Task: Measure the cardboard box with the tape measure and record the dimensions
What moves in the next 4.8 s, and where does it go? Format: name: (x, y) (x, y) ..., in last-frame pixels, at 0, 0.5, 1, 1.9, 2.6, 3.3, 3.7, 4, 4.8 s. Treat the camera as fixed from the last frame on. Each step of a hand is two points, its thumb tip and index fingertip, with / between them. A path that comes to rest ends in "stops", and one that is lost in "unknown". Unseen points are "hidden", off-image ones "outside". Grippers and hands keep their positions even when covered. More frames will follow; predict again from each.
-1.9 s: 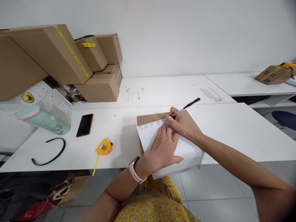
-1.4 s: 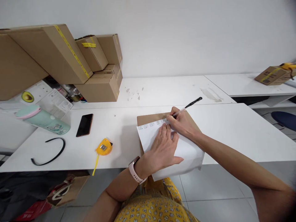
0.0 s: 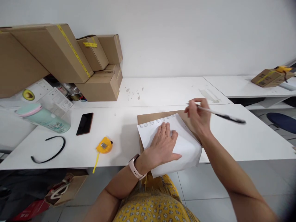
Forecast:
brown cardboard box with yellow tape: (168, 131) (168, 131) (168, 131) (169, 133) (145, 134) (145, 134) (171, 138) (170, 138) (167, 139)
yellow tape measure: (105, 146) (105, 146) (105, 146) (109, 143) (148, 172) (102, 127) (129, 136) (125, 130) (125, 135)
white sheet of paper: (170, 145) (171, 156) (188, 154) (217, 152) stops
black and clear pen: (217, 114) (208, 175) (209, 164) (211, 151) stops
left hand: (181, 156)/(175, 134) (189, 156)/(176, 131) (137, 144)/(134, 134) (114, 143)/(108, 136) (144, 180)/(156, 159) (98, 121)/(104, 116) (128, 133)/(130, 125) (125, 126)/(126, 123) (126, 133)/(132, 130)
right hand: (190, 104)/(190, 107) (195, 153)/(207, 159) unknown

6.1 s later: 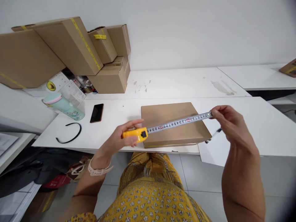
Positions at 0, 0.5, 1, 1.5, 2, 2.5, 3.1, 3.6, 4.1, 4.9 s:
brown cardboard box with yellow tape: (173, 124) (173, 124) (173, 124) (173, 124) (173, 124) (173, 124) (162, 119) (166, 116) (165, 117) (164, 114)
yellow tape measure: (136, 134) (186, 164) (198, 165) (199, 163) (184, 157) (170, 147) (121, 147) (127, 125) (160, 159) (160, 157)
left hand: (139, 140)/(145, 124) (194, 160)/(186, 154) (205, 156)/(194, 152) (205, 156)/(194, 152) (192, 151)/(185, 148) (176, 141)/(174, 140) (123, 149)/(122, 137) (131, 128)/(129, 115) (166, 167)/(166, 150) (166, 164)/(167, 148)
right hand: (210, 110)/(211, 112) (170, 103)/(172, 104) (188, 110)/(180, 109) (185, 108)/(180, 108) (176, 104)/(173, 105) (161, 100)/(164, 101) (206, 118)/(199, 111) (189, 98)/(189, 99) (185, 102)/(181, 101) (178, 104)/(166, 96)

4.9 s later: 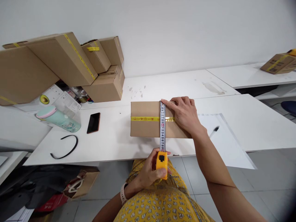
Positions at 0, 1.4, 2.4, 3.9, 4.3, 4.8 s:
yellow tape measure: (162, 164) (152, 173) (113, 140) stops
white sheet of paper: (221, 140) (221, 140) (217, 135) (206, 135) (178, 145) (175, 144)
black and clear pen: (212, 134) (212, 134) (247, 131) (259, 129) (205, 128) (187, 105)
left hand: (168, 171)/(168, 154) (156, 188)/(149, 152) (125, 134)/(117, 124) (136, 135)/(136, 125) (169, 153)/(168, 131) (172, 150)/(168, 131)
right hand: (174, 108)/(162, 101) (189, 152)/(186, 148) (234, 130)/(236, 134) (225, 122)/(232, 127) (196, 131)/(201, 134) (182, 98)/(177, 102)

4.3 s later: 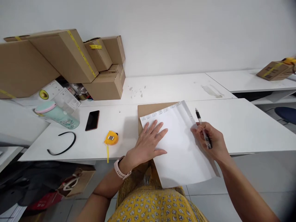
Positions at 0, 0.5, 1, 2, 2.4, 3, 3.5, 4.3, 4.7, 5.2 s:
white sheet of paper: (177, 144) (174, 143) (171, 135) stops
black and clear pen: (203, 128) (186, 105) (195, 101) (190, 100) stops
left hand: (167, 151)/(167, 130) (170, 148)/(167, 130) (186, 142)/(181, 121) (184, 140)/(181, 120) stops
right hand: (194, 131)/(199, 134) (182, 98)/(177, 102) (175, 102)/(178, 107) (174, 108)/(178, 111) stops

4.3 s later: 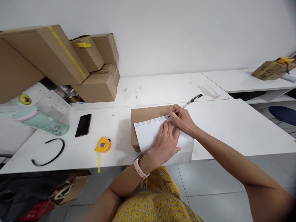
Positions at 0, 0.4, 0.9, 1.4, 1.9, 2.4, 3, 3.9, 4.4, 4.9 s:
white sheet of paper: (165, 141) (165, 141) (165, 141) (165, 141) (165, 141) (165, 141) (165, 141) (165, 141) (166, 144) (225, 136)
black and clear pen: (185, 105) (184, 106) (185, 106) (185, 105) (185, 105) (185, 105) (187, 105) (196, 104) (206, 163) (254, 157)
left hand: (180, 148)/(175, 127) (180, 147)/(176, 127) (179, 147)/(175, 128) (180, 147)/(175, 128) (179, 147)/(175, 128) (179, 147)/(176, 128) (179, 146)/(175, 129) (179, 146)/(175, 128) (187, 151)/(177, 128) (109, 140)/(103, 134)
right hand: (170, 113)/(173, 115) (170, 114)/(173, 116) (170, 114)/(173, 115) (171, 114)/(174, 115) (171, 113)/(174, 115) (172, 113)/(175, 115) (172, 112)/(175, 115) (176, 107)/(180, 111) (195, 147)/(200, 152) (238, 139)/(248, 147)

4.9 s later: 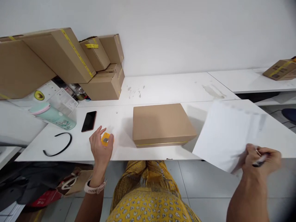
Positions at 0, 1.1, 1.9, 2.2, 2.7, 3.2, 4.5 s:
yellow tape measure: (106, 139) (147, 154) (114, 119) (120, 118) (121, 118) (123, 124) (176, 161)
white sheet of paper: (228, 136) (207, 147) stops
black and clear pen: (259, 158) (196, 143) stops
left hand: (112, 134)/(107, 129) (140, 160)/(149, 149) (112, 117)/(115, 116) (119, 117)/(122, 115) (118, 117)/(122, 116) (120, 128)/(123, 121) (185, 167)/(176, 153)
right hand: (242, 140)/(253, 148) (163, 148)/(161, 158) (188, 110)/(191, 119) (182, 112)/(182, 120) (181, 112)/(180, 121) (186, 109)/(190, 118) (166, 107)/(162, 111)

